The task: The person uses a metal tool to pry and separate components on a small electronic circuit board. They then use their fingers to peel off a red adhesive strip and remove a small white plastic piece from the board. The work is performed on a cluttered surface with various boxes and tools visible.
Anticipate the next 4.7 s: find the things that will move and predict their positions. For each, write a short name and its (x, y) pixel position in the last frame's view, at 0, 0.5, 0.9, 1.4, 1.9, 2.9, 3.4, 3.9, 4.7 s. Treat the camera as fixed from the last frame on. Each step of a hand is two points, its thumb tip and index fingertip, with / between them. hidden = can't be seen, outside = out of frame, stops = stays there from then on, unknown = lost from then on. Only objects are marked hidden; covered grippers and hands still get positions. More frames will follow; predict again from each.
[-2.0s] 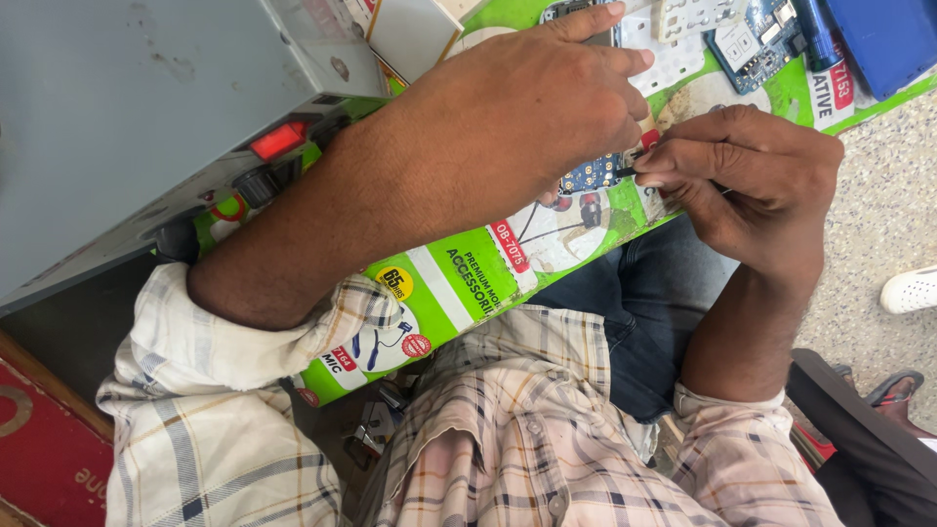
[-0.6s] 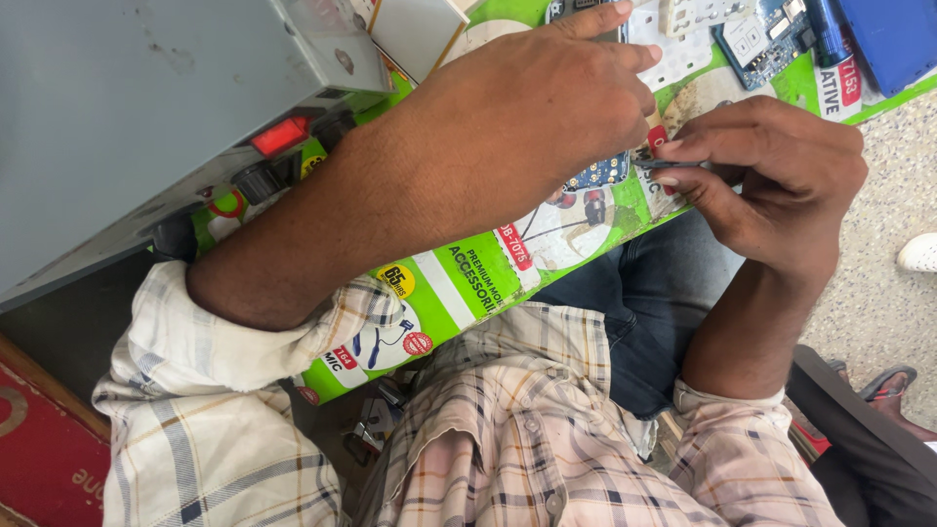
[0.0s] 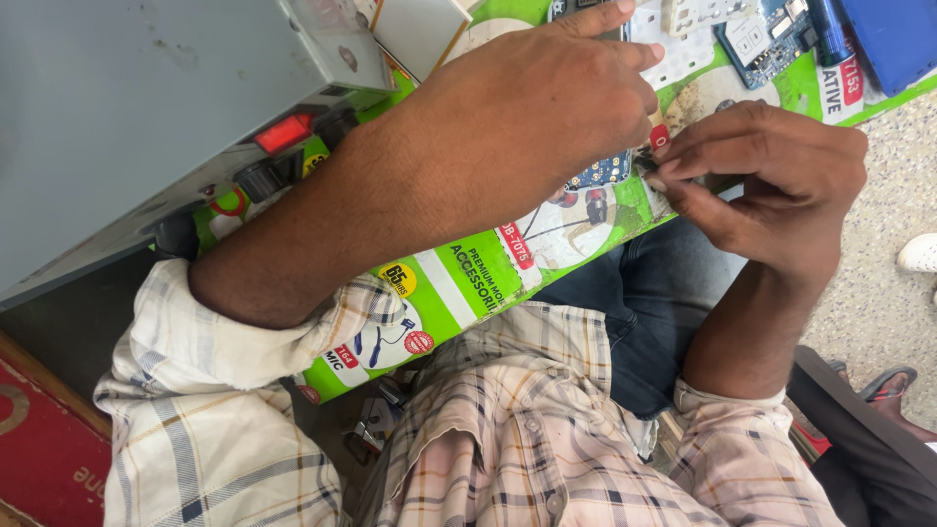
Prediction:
thin dark metal tool: (651, 165) (678, 164) (684, 166) hidden hidden (625, 151) (622, 153) (625, 155) hidden
left hand: (586, 144)/(602, 124) (585, 140)/(600, 124) (605, 136)/(610, 121) (603, 136)/(603, 119) (600, 129)/(642, 94) (610, 122)/(587, 122) (598, 125)/(599, 117) (608, 121)/(606, 91) (612, 112)/(634, 66)
right hand: (667, 176)/(677, 160) (678, 155)/(694, 143) (695, 129)/(695, 145) (686, 149)/(661, 134) (687, 134)/(688, 141) (669, 151)/(651, 157) (659, 154)/(647, 163) (655, 156)/(644, 166) (675, 158)/(660, 157)

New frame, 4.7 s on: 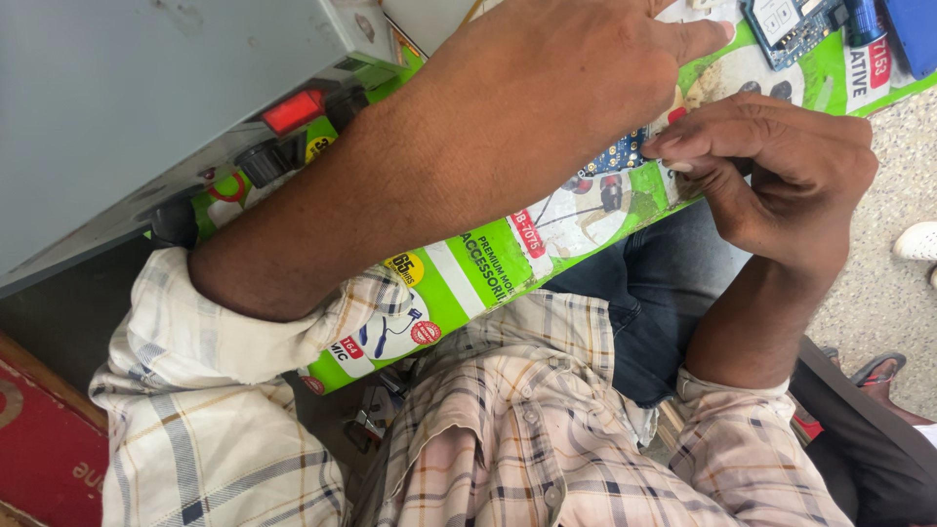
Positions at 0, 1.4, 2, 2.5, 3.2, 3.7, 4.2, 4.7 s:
left hand: (627, 92)/(654, 41) (636, 100)/(667, 41) (636, 97)/(673, 38) (642, 101)/(680, 34) (637, 90)/(652, 46) (643, 92)/(660, 43) (641, 84)/(646, 43) (647, 87)/(651, 46)

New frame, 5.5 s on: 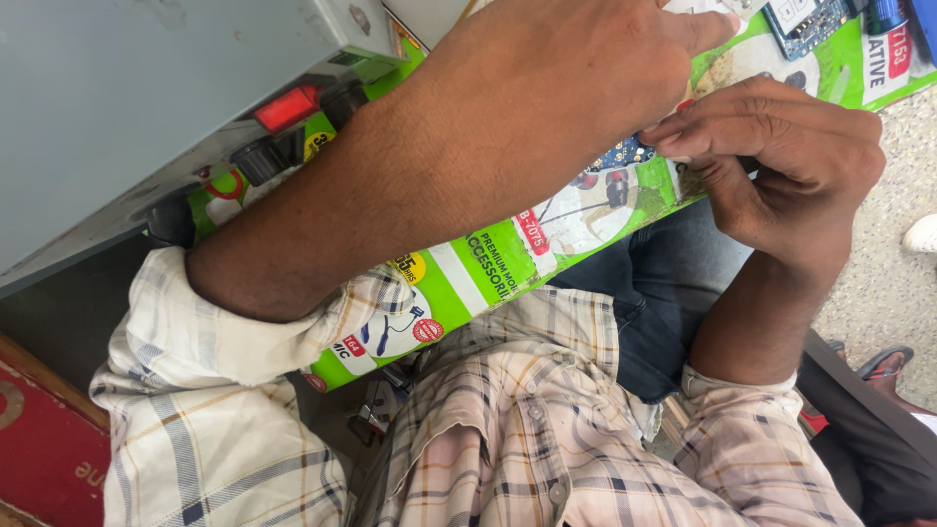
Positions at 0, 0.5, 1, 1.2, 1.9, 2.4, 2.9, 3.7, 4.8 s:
left hand: (650, 71)/(671, 16) (653, 80)/(665, 34) (625, 94)/(608, 69) (622, 115)/(613, 92) (592, 161)/(563, 169) (596, 178)/(569, 181) (600, 183)/(577, 185) (598, 178)/(571, 177) (600, 178)/(573, 177)
right hand: (705, 138)/(677, 138) (710, 139)/(680, 136) (713, 144)/(681, 138) (697, 146)/(678, 142) (695, 146)/(677, 142) (684, 145)/(671, 138) (679, 139)/(674, 133) (684, 152)/(676, 136) (677, 147)/(669, 136)

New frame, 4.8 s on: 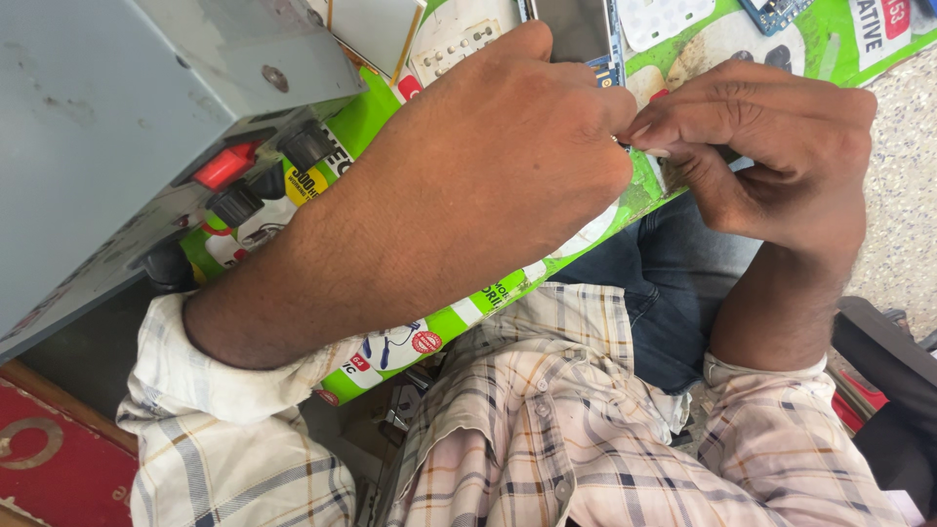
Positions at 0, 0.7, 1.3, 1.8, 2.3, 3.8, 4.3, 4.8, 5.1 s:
thin dark metal tool: (726, 152) (736, 150) (729, 150) (725, 156) (731, 157) outside hidden hidden hidden
left hand: (573, 183)/(543, 185) (561, 183)/(532, 187) (575, 180)/(543, 186) (582, 179)/(555, 181) (562, 180)/(541, 178) (609, 39)/(658, 35) unknown
right hand: (666, 134)/(651, 125) (660, 128)/(660, 122) (668, 137)/(658, 127) (675, 137)/(649, 128) (682, 136)/(655, 129) (862, 21)/outside (822, 36)/outside (557, 73)/(543, 17) (548, 46)/outside

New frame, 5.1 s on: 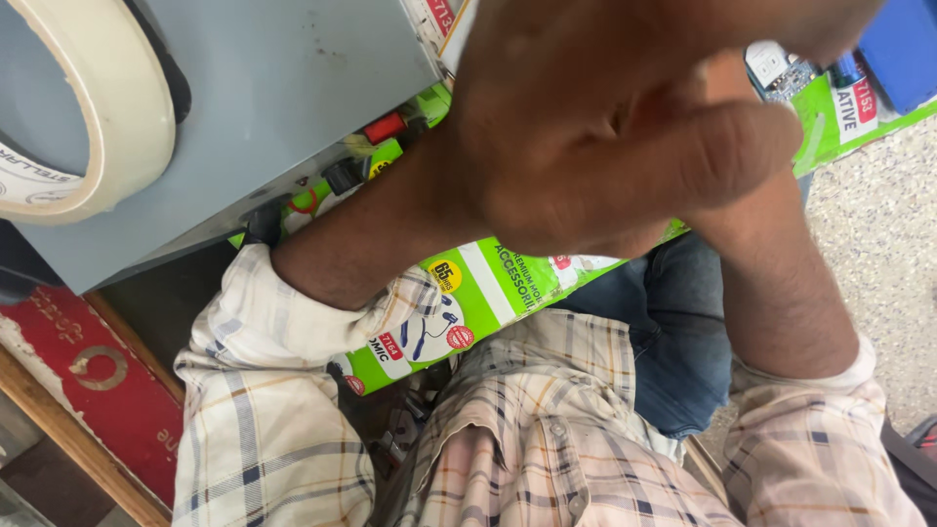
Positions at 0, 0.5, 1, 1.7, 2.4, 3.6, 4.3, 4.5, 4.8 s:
yellowed keypad dome sheet: hidden (807, 16) (780, 36) (765, 29) (773, 24) hidden hidden hidden hidden
white perforated keypad sheet: hidden hidden hidden hidden hidden hidden (690, 30) (690, 30) (706, 41)
right hand: (617, 91)/(620, 46) (850, 26)/(869, 18) (825, 71)/(862, 52) (786, 77)/(850, 65) (809, 70)/(879, 31) unknown

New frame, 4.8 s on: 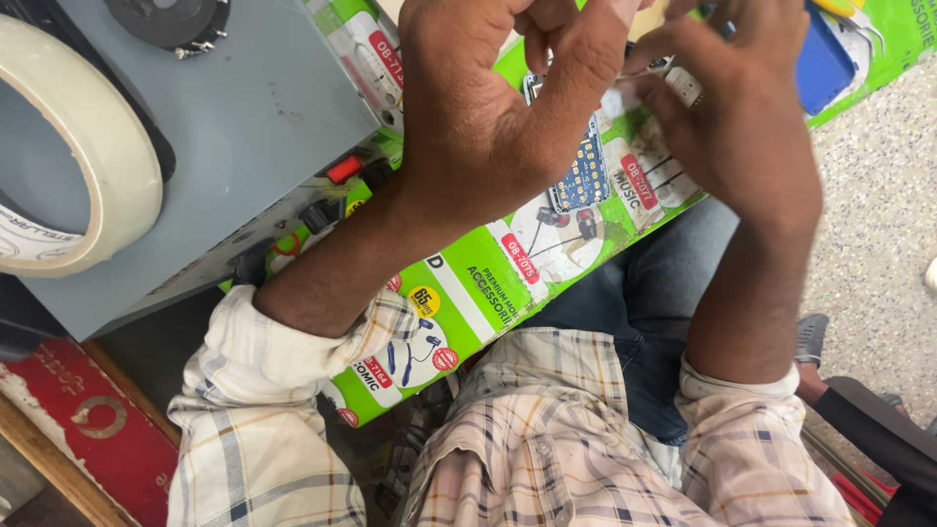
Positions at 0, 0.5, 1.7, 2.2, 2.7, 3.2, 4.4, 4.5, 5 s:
white perforated keypad sheet: (638, 85) (709, 48) (687, 9) (685, 30) (673, 61) (689, 36) (698, 54) (699, 55) (702, 73)
left hand: (622, 4)/(602, 33) (671, 72)/(651, 67) (649, 38)/(626, 47) (672, 67)/(651, 62) (673, 91)/(653, 111) (664, 70)/(635, 80) (663, 82)/(673, 75) (662, 86)/(672, 81) (661, 88)/(684, 61)
right hand: (651, 95)/(656, 68) (696, 62)/(723, 89) (690, 87)/(698, 85) (667, 91)/(713, 56) (661, 94)/(702, 63) (737, 36)/(749, 23) (684, 87)/(706, 80) (686, 90)/(707, 79) (700, 97)/(709, 75)

